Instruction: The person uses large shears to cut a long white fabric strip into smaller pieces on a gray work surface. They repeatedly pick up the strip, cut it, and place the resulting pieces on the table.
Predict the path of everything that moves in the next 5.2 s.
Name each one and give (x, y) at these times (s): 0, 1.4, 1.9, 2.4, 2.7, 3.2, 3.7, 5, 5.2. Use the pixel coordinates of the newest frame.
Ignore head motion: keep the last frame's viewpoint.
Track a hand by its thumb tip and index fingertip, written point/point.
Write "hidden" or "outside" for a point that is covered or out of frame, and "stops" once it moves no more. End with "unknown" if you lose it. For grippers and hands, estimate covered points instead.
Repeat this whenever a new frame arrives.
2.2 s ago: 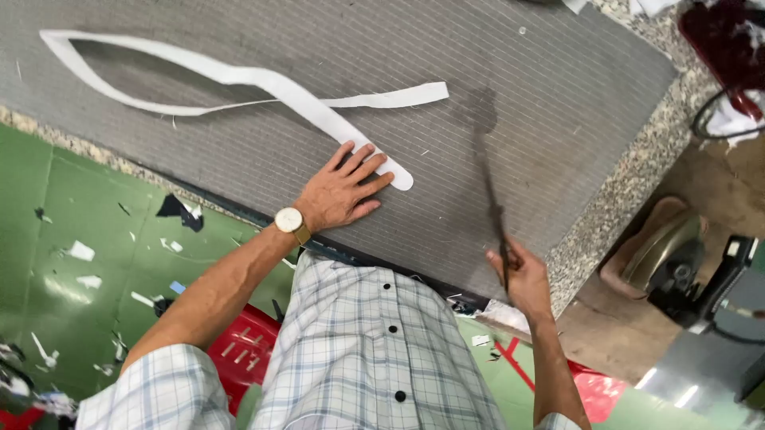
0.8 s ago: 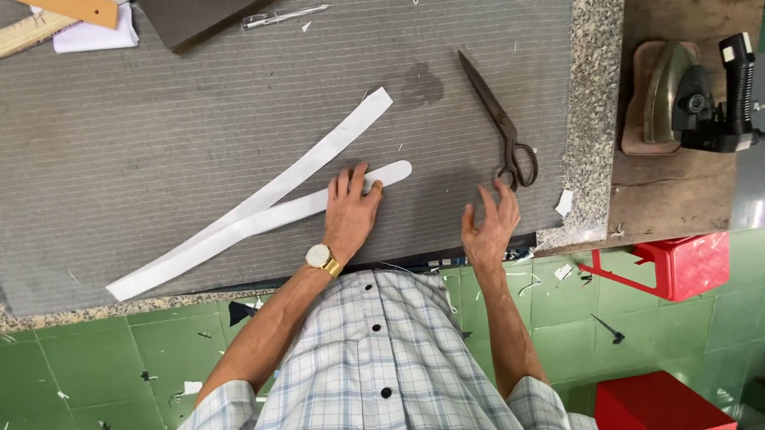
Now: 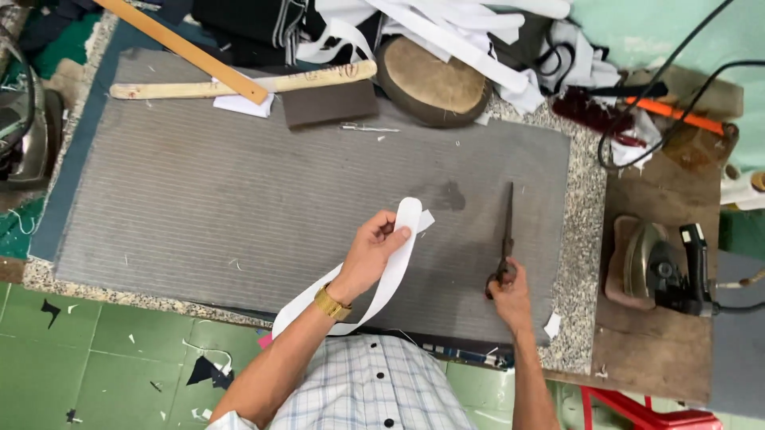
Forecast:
long white fabric strip: (385, 287) (387, 271) (386, 273) (386, 272) (387, 272) (385, 272) (386, 273) (324, 177) (321, 194)
large dark metal shears: (507, 245) (406, 265) (404, 267) (405, 267) (406, 267) (406, 268) (408, 267) (500, 211) (496, 224)
left hand: (407, 229)/(405, 228) (388, 213)/(385, 224) (387, 214)/(383, 225) (386, 214)/(383, 225) (386, 213)/(383, 224) (384, 213)/(381, 224) (386, 214)/(382, 225) (364, 229)/(366, 230) (408, 257)/(414, 251)
right hand: (490, 281)/(505, 260) (395, 324)/(388, 289) (394, 324)/(393, 284) (394, 322)/(396, 283) (393, 320)/(397, 283) (395, 318)/(397, 284) (396, 315)/(403, 284) (441, 240)/(463, 229) (433, 252)/(458, 242)

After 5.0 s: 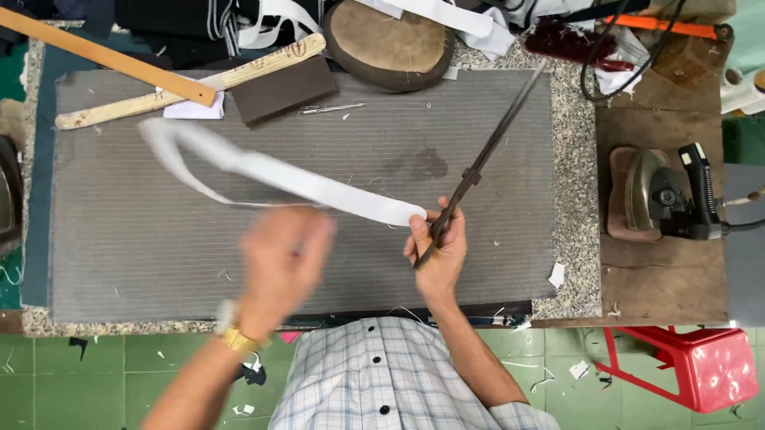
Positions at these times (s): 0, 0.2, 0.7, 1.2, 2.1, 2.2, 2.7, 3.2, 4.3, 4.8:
long white fabric strip: (281, 174) (281, 193) (238, 176) (241, 158) (236, 152) stops
large dark metal shears: (472, 176) (469, 190) (412, 226) (380, 265) stops
left hand: (326, 225)/(328, 226) (384, 242)/(391, 233) (356, 220)/(361, 223) (345, 213)/(350, 207) (340, 215)/(347, 214) (339, 214)/(347, 213) stops
right hand: (417, 217)/(440, 201) (411, 231)/(437, 215) (404, 281)/(401, 250) (399, 329)/(383, 283) (394, 328)/(383, 282) stops

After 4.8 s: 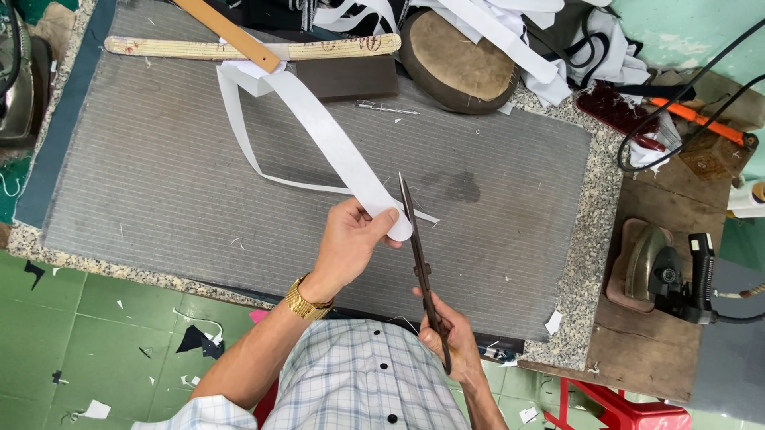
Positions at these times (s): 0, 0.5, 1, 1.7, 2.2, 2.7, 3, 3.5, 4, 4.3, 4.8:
long white fabric strip: (317, 123) (319, 121) (323, 119) (333, 118) (301, 155) (320, 174) (327, 170) (303, 194) (297, 192) (304, 187) (323, 168)
large dark metal shears: (421, 270) (423, 271) (425, 271) (429, 272) (473, 232) (519, 208) (519, 213) stops
left hand: (397, 212)/(402, 214) (397, 212)/(402, 213) (399, 213)/(403, 213) (403, 212)/(406, 214) (401, 204)/(414, 218) (416, 248)/(422, 259) (409, 263)/(415, 246) (399, 275)/(400, 238) (402, 275)/(406, 240) (399, 273)/(406, 243) (402, 265)/(403, 245)
right hand: (422, 332)/(415, 289) (421, 331)/(417, 289) (424, 330)/(419, 290) (427, 329)/(424, 291) (455, 265)/(467, 252) (500, 241)/(522, 230) (512, 256)/(527, 230) (423, 244)/(424, 236) (440, 207)/(444, 199) (449, 205)/(453, 195) (505, 253)/(508, 238)

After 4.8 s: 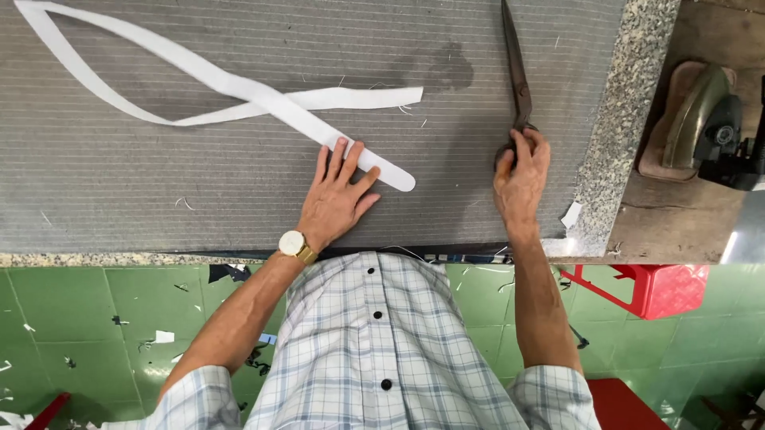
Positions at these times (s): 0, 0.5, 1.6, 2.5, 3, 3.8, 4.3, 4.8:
long white fabric strip: (245, 90) (292, 77) (300, 88) (300, 88) (300, 87) (220, 135) (162, 110) (176, 104)
large dark metal shears: (521, 96) (514, 143) (446, 228) (445, 225) (445, 225) (546, 85) stops
left hand: (380, 195)/(378, 169) (384, 171)/(367, 159) (385, 172)/(365, 155) (385, 172)/(366, 155) (384, 172)/(365, 155) (360, 192)/(348, 158) (296, 143)/(276, 103) (291, 137)/(266, 96)
right hand: (509, 152)/(511, 133) (510, 198)/(526, 161) (467, 270)/(460, 246) (456, 269)/(455, 241) (456, 269)/(455, 243) (541, 136)/(559, 105) (358, 150)/(354, 119) (515, 205)/(558, 199)

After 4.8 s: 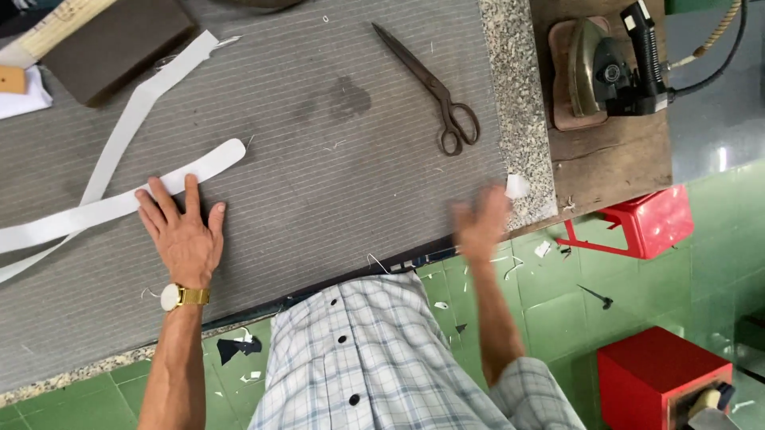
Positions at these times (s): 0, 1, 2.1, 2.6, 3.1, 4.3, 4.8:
long white fabric strip: (108, 209) (193, 255) (196, 223) (201, 216) (196, 221) (196, 230) (202, 329)
left hand: (223, 204)/(190, 176) (342, 223)/(336, 192) (350, 214)/(342, 183) (346, 209)/(344, 182) (342, 212)/(343, 186) (327, 203)/(322, 181) (313, 181)/(302, 169)
right hand: (455, 196)/(486, 178) (345, 228)/(342, 201) (365, 206)/(361, 182) (382, 215)/(379, 198) (398, 206)/(392, 193) (384, 188)/(372, 173) (448, 138)/(443, 114)

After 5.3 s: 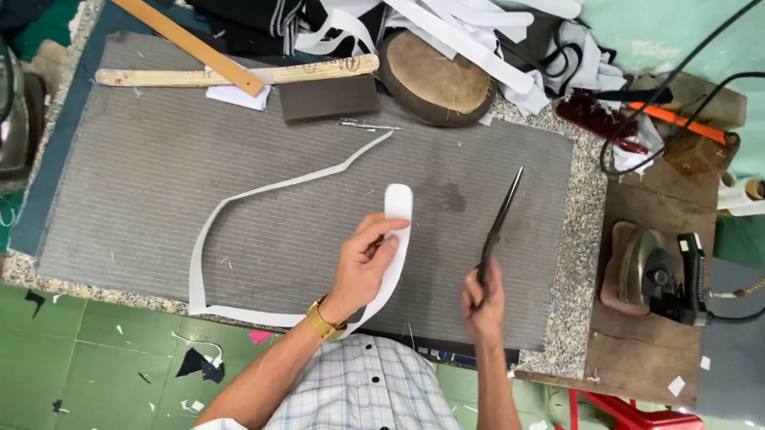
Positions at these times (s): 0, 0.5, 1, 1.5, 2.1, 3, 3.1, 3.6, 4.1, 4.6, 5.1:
long white fabric strip: (263, 318) (261, 320) (261, 318) (260, 318) (258, 320) (258, 321) (255, 325) (364, 339) (341, 202) (302, 219) (314, 277)
large dark metal shears: (491, 239) (417, 279) (410, 280) (413, 279) (414, 279) (414, 276) (424, 270) (504, 209) (507, 223) (487, 238) (454, 244)
left hand: (395, 241)/(405, 224) (399, 240)/(401, 214) (396, 243)/(396, 214) (397, 245)/(398, 216) (398, 245)/(399, 216) (399, 242)/(399, 215) (399, 243)/(401, 219) (423, 283)/(427, 235) (330, 207)/(338, 200) (413, 253)/(401, 241) (402, 246)/(402, 222)
right hand: (469, 277)/(487, 259) (423, 340)/(402, 293) (408, 343)/(394, 302) (404, 339)/(401, 295) (404, 336)/(405, 296) (400, 328)/(405, 293) (408, 321)/(412, 289) (458, 253)/(479, 233) (458, 252)/(480, 242) (436, 262)/(452, 254) (421, 287)/(430, 267)

